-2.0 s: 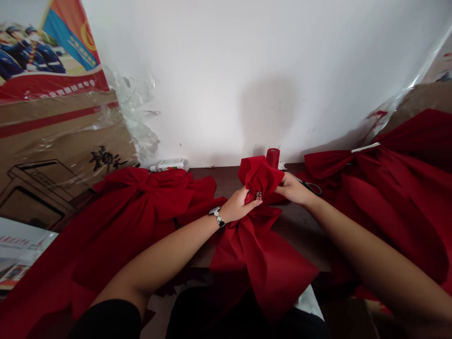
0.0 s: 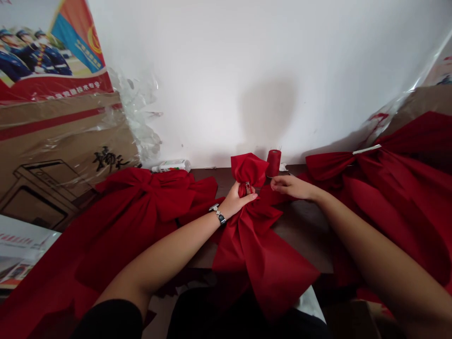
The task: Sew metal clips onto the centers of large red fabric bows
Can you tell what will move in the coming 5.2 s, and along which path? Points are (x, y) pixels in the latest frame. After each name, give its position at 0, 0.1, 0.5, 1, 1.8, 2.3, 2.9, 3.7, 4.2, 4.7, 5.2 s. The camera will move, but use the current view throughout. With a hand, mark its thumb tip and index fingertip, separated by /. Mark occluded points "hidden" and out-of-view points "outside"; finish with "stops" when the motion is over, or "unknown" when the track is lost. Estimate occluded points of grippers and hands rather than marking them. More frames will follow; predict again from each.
sewing needle with red thread: hidden hidden (296, 155) (296, 155) (266, 171) (257, 190) hidden hidden hidden hidden hidden
left hand: (257, 195)/(251, 187) (257, 195)/(252, 187) (258, 198)/(254, 185) (258, 194)/(252, 186) (260, 196)/(254, 193) (259, 194)/(252, 185) (257, 196)/(253, 188) (257, 198)/(254, 192) (262, 199)/(255, 193) (264, 202)/(262, 198) (264, 209)/(262, 206)
right hand: (273, 189)/(275, 191) (276, 182)/(278, 185) (299, 154)/(298, 158) (298, 153)/(299, 157) (277, 176)/(271, 169) (261, 204)/(255, 199) (260, 205)/(255, 204) (259, 206)/(254, 204) (256, 201)/(263, 199) (267, 182)/(269, 187) (264, 202)/(264, 199)

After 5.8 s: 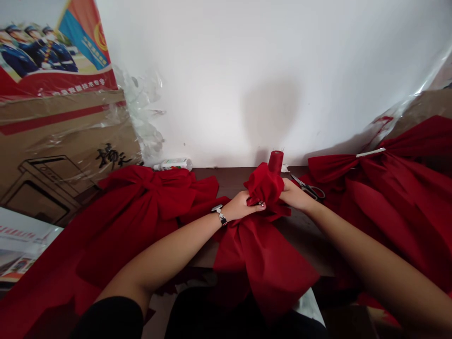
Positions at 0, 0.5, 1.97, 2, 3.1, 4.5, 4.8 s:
left hand: (265, 209)/(263, 206) (266, 210)/(263, 206) (266, 205)/(265, 197) (266, 206)/(265, 198) (268, 208)/(267, 204) (266, 206)/(266, 193) (266, 206)/(266, 194)
right hand: (265, 198)/(268, 197) (264, 201)/(263, 195) (270, 190)/(272, 188) (270, 190)/(272, 189) (273, 192)/(278, 196) (267, 197)/(270, 196) (267, 197)/(270, 196)

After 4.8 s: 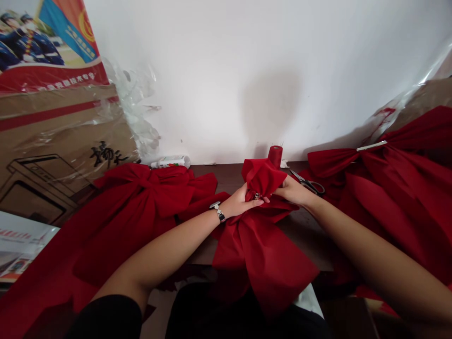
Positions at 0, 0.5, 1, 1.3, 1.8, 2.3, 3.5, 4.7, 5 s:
left hand: (264, 202)/(264, 190) (264, 206)/(265, 191) (262, 203)/(259, 182) (261, 203)/(259, 189) (262, 203)/(261, 190) (262, 203)/(260, 190) (262, 205)/(262, 190) (259, 191)/(250, 182) (263, 196)/(251, 187)
right hand: (265, 193)/(268, 193) (263, 193)/(265, 196) (262, 194)/(263, 193) (264, 196)/(260, 189) (266, 196)/(262, 192) (266, 195)/(262, 190) (268, 196)/(263, 193) (265, 181)/(264, 180) (259, 188)/(255, 189)

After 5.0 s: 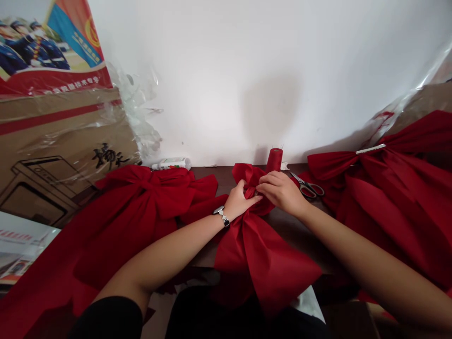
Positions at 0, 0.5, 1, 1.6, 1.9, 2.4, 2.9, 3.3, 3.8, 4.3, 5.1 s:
sewing needle with red thread: (264, 180) (268, 176) (269, 173) (269, 170) (257, 192) hidden hidden hidden hidden hidden hidden
left hand: (263, 198)/(251, 189) (264, 197)/(260, 192) (265, 200)/(264, 195) (262, 195)/(264, 197) (259, 195)/(258, 191) (255, 200)/(251, 197) (256, 200)/(251, 197) (262, 204)/(254, 201) (263, 200)/(255, 198) stops
right hand: (260, 191)/(256, 191) (273, 175)/(273, 178) (279, 168)/(282, 173) (282, 174)/(275, 171) (266, 196)/(258, 191) (261, 207)/(256, 209) (259, 209)/(255, 209) (259, 205)/(256, 206) (262, 202)/(258, 203) stops

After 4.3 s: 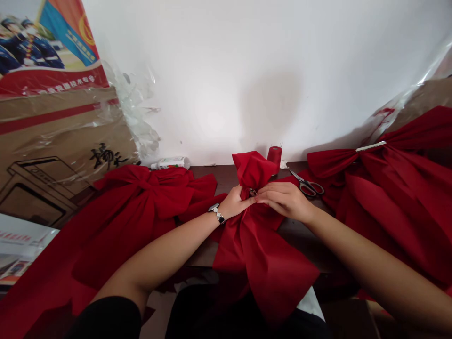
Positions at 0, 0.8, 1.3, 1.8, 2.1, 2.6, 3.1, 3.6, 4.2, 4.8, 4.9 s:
left hand: (261, 198)/(253, 197) (261, 199)/(252, 196) (261, 198)/(255, 193) (264, 203)/(264, 201) (265, 210)/(264, 207) stops
right hand: (263, 202)/(258, 203) (261, 201)/(255, 202) (256, 196)/(267, 194) (261, 189)/(263, 190) (263, 197)/(265, 195) (261, 199)/(262, 195) (263, 185)/(258, 180) (261, 195)/(259, 187) (262, 196)/(260, 190) stops

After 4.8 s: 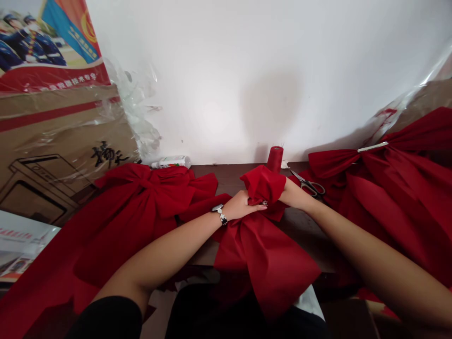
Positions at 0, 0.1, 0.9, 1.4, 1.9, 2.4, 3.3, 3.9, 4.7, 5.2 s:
right hand: (262, 196)/(261, 191) (262, 197)/(261, 191) (263, 196)/(260, 192) (265, 196)/(259, 190) (266, 196)/(261, 195) (268, 203)/(261, 192) (271, 200)/(268, 201) (265, 186)/(269, 186) (285, 160)/(289, 167) (288, 163)/(289, 169)

